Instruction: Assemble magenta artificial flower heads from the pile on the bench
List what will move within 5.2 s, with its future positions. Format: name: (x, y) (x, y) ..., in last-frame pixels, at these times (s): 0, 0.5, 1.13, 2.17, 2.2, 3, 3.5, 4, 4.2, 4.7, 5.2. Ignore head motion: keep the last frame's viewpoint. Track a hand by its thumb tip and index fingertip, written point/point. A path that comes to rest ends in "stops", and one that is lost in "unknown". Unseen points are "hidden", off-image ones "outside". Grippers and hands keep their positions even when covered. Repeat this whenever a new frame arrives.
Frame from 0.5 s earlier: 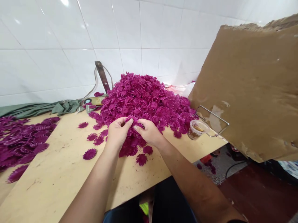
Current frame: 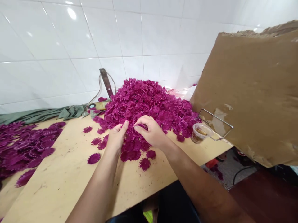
stack of magenta fabric petals: (139, 127) (133, 127) (140, 121) (148, 129) (148, 127) (146, 132) (140, 134) (145, 131) (144, 129) (142, 129) (142, 124)
right hand: (135, 127)/(134, 129) (131, 129)/(130, 130) (140, 121)/(137, 121) (144, 127)/(150, 133) (145, 126)/(152, 132) (143, 131)/(149, 137) (139, 132)/(141, 136) (143, 128)/(150, 136) (140, 129)/(145, 133) (139, 131)/(139, 128) (140, 124)/(148, 133)

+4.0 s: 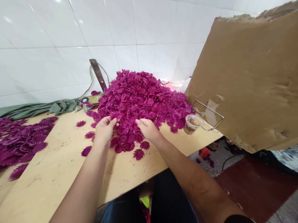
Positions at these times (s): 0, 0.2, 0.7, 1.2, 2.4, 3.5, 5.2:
stack of magenta fabric petals: (137, 123) (136, 121) (135, 121) (134, 116) (138, 124) (136, 124) (136, 126)
left hand: (118, 119)/(115, 119) (121, 119)/(119, 123) (124, 120)/(121, 119) (117, 124)/(112, 113) unknown
right hand: (136, 120)/(143, 127) (133, 121)/(137, 124) (131, 123)/(131, 121) (132, 116)/(141, 124) (135, 126)/(134, 125) (133, 125)/(133, 125) (131, 129)/(133, 127)

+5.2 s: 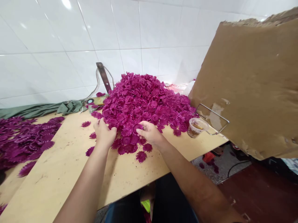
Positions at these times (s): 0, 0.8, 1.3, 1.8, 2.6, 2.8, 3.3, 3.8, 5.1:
stack of magenta fabric petals: (139, 128) (138, 130) (137, 126) (134, 128) (143, 128) (141, 128) (124, 128) (128, 127) (139, 122)
magenta fabric flower piece: hidden hidden hidden hidden (112, 121) (118, 125) (118, 127) hidden hidden
left hand: (114, 126)/(108, 118) (111, 119)/(108, 120) (122, 124)/(120, 121) (136, 128)/(133, 128) (114, 119)/(111, 123) (119, 120)/(118, 125) (126, 126)/(122, 128) (125, 123)/(121, 137) (119, 122)/(118, 128)
right hand: (134, 131)/(136, 129) (133, 132)/(135, 133) (135, 124)/(139, 131) (133, 126)/(138, 133) (140, 132)/(141, 131) (137, 131)/(137, 129) (128, 133)/(128, 130) (127, 128)/(130, 126) (135, 123)/(134, 122)

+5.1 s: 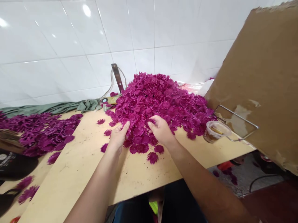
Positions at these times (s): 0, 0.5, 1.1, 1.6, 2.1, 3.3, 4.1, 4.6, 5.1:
stack of magenta fabric petals: (151, 122) (144, 126) (145, 127) (144, 127) (153, 127) (154, 126) (153, 122) (146, 127) (158, 117)
left hand: (132, 121)/(130, 128) (133, 120)/(128, 132) (139, 126)/(139, 123) (146, 124)/(142, 125) (133, 121)/(132, 116) (146, 130)/(142, 122) (144, 123)/(141, 123) (146, 124)/(142, 125) (127, 116)/(126, 115)
right hand: (147, 123)/(146, 122) (141, 125)/(142, 125) (147, 125)/(145, 127) (144, 128)/(144, 131) (150, 127)/(150, 131) (150, 128)/(150, 128) (148, 124)/(150, 124) (141, 129)/(144, 129) (155, 118)/(158, 122)

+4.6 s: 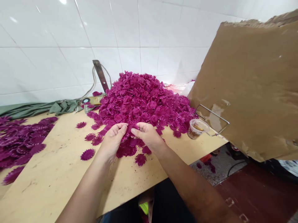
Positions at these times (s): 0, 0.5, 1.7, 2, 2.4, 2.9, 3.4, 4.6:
stack of magenta fabric petals: (132, 128) (145, 117) (132, 122) (129, 126) (132, 123) (129, 119) (150, 109) (125, 133)
left hand: (132, 125)/(128, 126) (111, 118)/(110, 117) (133, 128)/(125, 120) (136, 134)/(128, 121) (130, 126)/(129, 123) (129, 117)/(129, 119) (108, 114)/(107, 111) (129, 134)/(131, 132)
right hand: (126, 131)/(131, 130) (142, 118)/(145, 122) (129, 121)/(131, 122) (127, 126)/(131, 124) (129, 121)/(140, 128) (127, 116)/(137, 123) (146, 112)/(149, 114) (121, 134)/(126, 128)

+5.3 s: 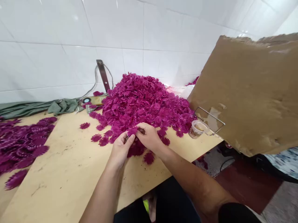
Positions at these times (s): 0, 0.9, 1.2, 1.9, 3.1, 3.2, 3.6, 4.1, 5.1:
left hand: (137, 133)/(135, 133) (135, 132)/(132, 134) (127, 128)/(128, 136) (133, 132)/(130, 136) (142, 138)/(141, 138) (143, 139)/(142, 139) (143, 139)/(144, 139) (136, 131)/(134, 128) (107, 118)/(103, 116)
right hand: (134, 132)/(132, 135) (137, 115)/(134, 110) (123, 139)/(122, 134) (134, 118)/(134, 110) (199, 131)/(195, 131) (200, 132)/(195, 132) (189, 112)/(185, 113) (136, 115)/(144, 122) (138, 128)/(135, 129)

